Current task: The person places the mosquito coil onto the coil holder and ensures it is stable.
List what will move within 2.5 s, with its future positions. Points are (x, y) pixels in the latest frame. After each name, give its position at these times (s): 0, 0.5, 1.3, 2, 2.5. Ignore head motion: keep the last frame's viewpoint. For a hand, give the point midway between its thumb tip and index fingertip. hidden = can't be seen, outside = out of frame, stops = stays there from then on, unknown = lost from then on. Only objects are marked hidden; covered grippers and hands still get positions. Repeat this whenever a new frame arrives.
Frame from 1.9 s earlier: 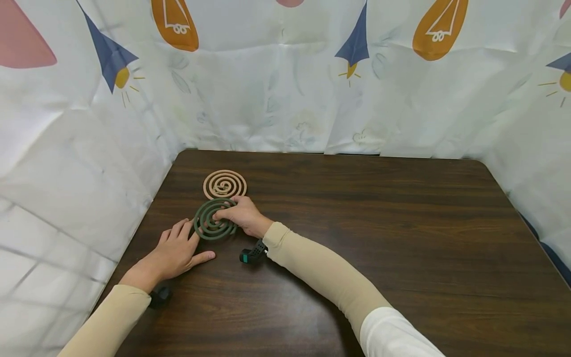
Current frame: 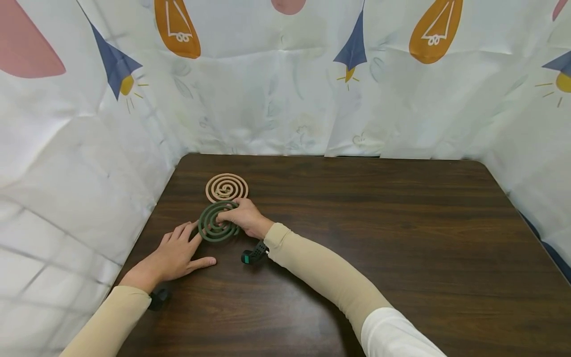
right hand: (208, 217) (208, 218) (208, 219) (216, 223) (229, 218)

